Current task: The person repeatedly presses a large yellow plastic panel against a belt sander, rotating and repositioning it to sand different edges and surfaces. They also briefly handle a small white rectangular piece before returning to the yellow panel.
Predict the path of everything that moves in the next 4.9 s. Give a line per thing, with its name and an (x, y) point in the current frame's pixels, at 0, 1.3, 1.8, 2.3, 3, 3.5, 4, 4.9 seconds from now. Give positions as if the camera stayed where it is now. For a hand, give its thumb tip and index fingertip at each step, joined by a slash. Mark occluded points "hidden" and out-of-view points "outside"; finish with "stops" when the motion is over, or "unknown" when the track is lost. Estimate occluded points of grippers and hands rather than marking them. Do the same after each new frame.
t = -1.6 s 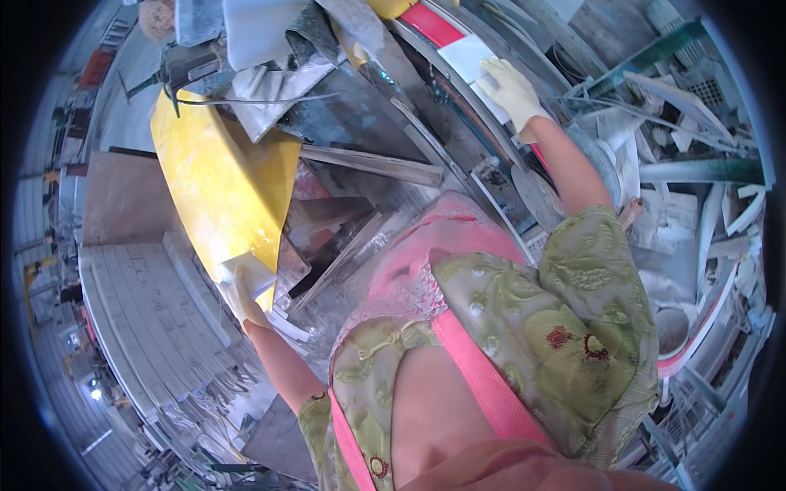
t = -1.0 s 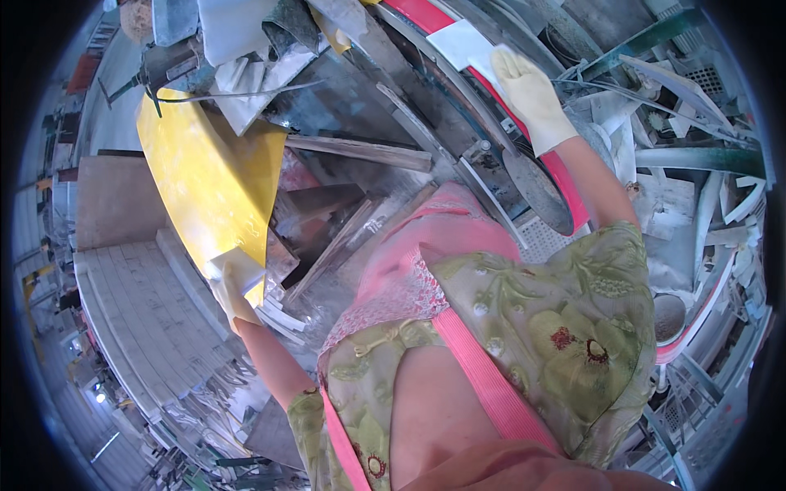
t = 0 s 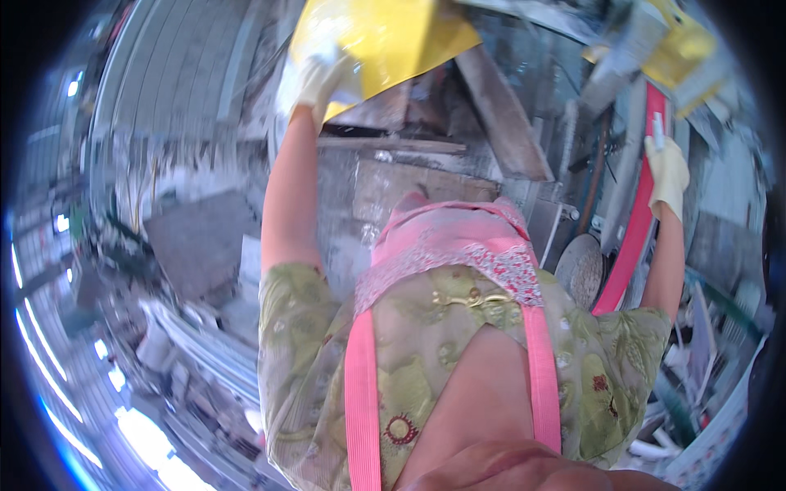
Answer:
stack of white square tiles: (338, 80) (336, 65) (349, 70) (352, 73) (355, 68) (254, 116) (187, 204) (231, 136)
left hand: (348, 56)/(329, 54) (365, 81)/(332, 76) (362, 94)/(301, 92) (383, 85)/(325, 100) (356, 79)/(346, 76) (262, 115)/(276, 112) (194, 204)/(203, 201) (239, 141)/(242, 144)
right hand: (646, 134)/(655, 134) (391, 52)/(384, 42) (374, 38)/(356, 49) (365, 37)/(351, 49) (365, 34)/(351, 48) (422, 8)/(417, 7) (243, 67)/(251, 63) (271, 147)/(281, 153)

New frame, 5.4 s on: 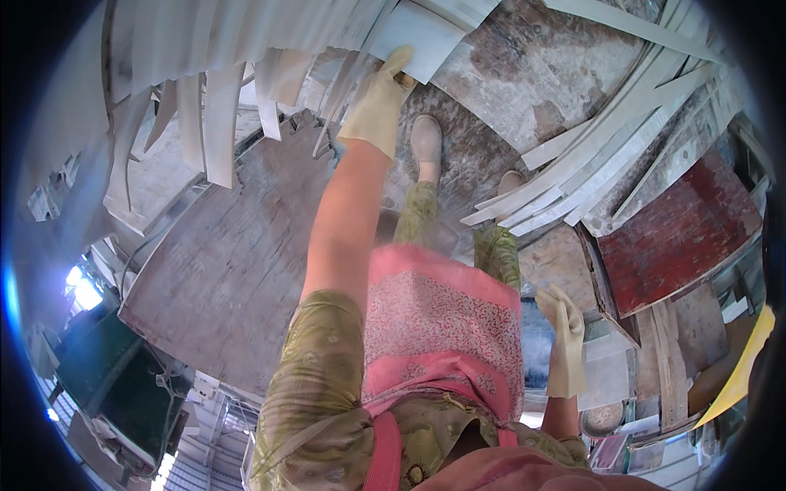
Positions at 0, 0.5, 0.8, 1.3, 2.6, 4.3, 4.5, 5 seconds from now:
left hand: (406, 46)/(405, 45) (402, 57)/(406, 51) (392, 55)/(391, 48) (394, 55)/(392, 65) (419, 232)/(426, 223) (444, 262)/(436, 236) (569, 364)/(565, 344) (588, 457)/(580, 450)
right hand: (559, 301)/(551, 287) (556, 298)/(546, 284) (548, 296)/(537, 283) (546, 295)/(536, 282) (601, 302)/(595, 285) (561, 359)/(561, 345) (553, 380)/(553, 368) (547, 407)/(544, 397)

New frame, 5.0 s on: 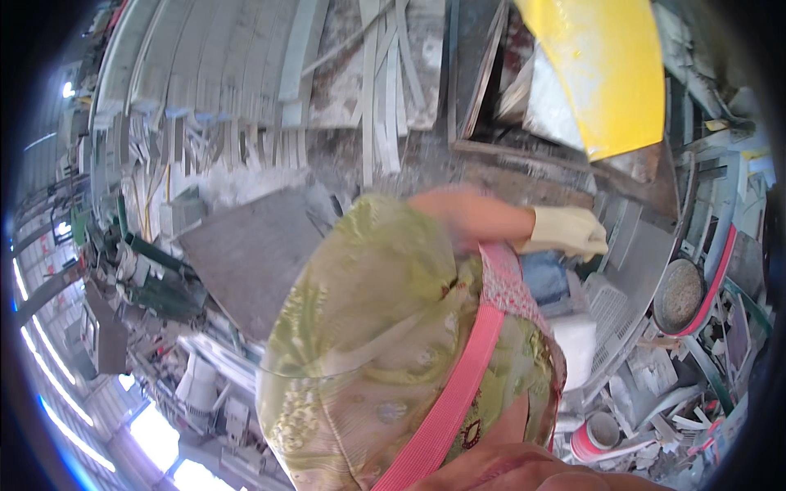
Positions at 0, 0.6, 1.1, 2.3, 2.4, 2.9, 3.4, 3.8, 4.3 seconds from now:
clear plastic sheet: hidden hidden (671, 247) (737, 220) (745, 220) (694, 76) hidden hidden hidden
left hand: (603, 253)/(586, 260) (668, 202)/(656, 207) (688, 191)/(685, 194) (676, 105)/(666, 95) (640, 58)/(626, 44) (615, 40)/(602, 21) (619, 47)/(607, 31) (622, 46)/(604, 23) (621, 45)/(604, 22)
right hand: (562, 304)/(557, 301) (616, 293)/(606, 288) (667, 290)/(659, 285) (733, 231)/(735, 232) (744, 225)/(745, 233) (701, 94)/(699, 87) (678, 37)/(684, 30) (664, 33)/(668, 20) (664, 19)/(673, 15)

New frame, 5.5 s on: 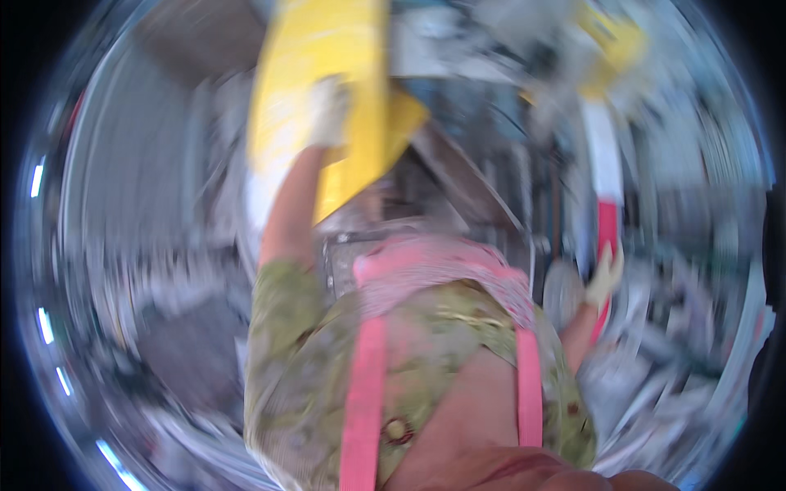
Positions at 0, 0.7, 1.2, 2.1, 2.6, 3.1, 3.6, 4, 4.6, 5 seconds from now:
white square tile: hidden (600, 178) (603, 147) (598, 119) (466, 122) (300, 169) (307, 157) (308, 152) (313, 146) (316, 143)
left hand: (343, 93)/(340, 90) (411, 144)/(413, 142) (437, 165)/(439, 164) (440, 179)/(444, 174) (389, 180)/(390, 172) (323, 162)/(290, 163) (314, 160)/(290, 144) (316, 160)/(299, 151) (322, 146)/(313, 152) (321, 146)/(314, 149)
right hand: (608, 246)/(612, 238) (594, 198)/(607, 171) (602, 169)/(608, 151) (606, 153)/(604, 129) (482, 120)/(479, 110) (312, 199)/(310, 163) (517, 152)/(515, 140) (607, 184)/(620, 180) (589, 186)/(610, 196) (586, 194)/(612, 197)

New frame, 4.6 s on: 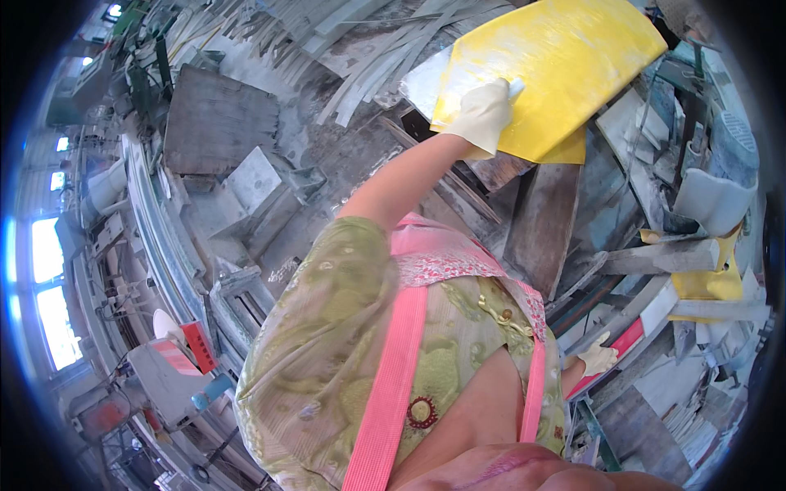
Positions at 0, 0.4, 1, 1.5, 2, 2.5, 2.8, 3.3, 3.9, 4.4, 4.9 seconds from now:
right hand: (609, 331)/(611, 353) (601, 333)/(611, 354) (591, 340)/(610, 355) (585, 348)/(610, 358) (582, 342)/(606, 360) (580, 343)/(603, 363) (578, 346)/(601, 365) (576, 349)/(599, 366) (574, 352)/(596, 371) (572, 352)/(592, 373) (571, 354)/(588, 376)

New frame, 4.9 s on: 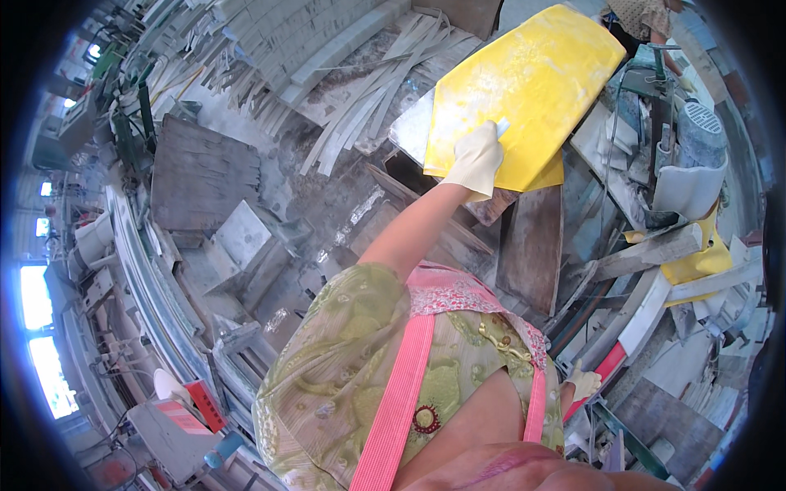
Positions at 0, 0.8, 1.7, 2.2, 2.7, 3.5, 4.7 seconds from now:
white square tile: (497, 130) (517, 132) (502, 136) (465, 119) (476, 139) (484, 128) (481, 129)
white square tile: hidden hidden hidden hidden (634, 323) (653, 298) hidden
left hand: (493, 141)/(489, 138) (513, 156)/(512, 144) (496, 146)/(494, 141) (474, 125)/(469, 114) (484, 138)/(479, 124) (493, 133)/(475, 128) (498, 137)/(474, 121)
right hand: (578, 362)/(598, 378) (609, 332)/(623, 333) (589, 357)/(602, 358) (600, 365)/(617, 363) (613, 347)/(631, 341) (634, 323)/(649, 313) (500, 178)/(507, 160)

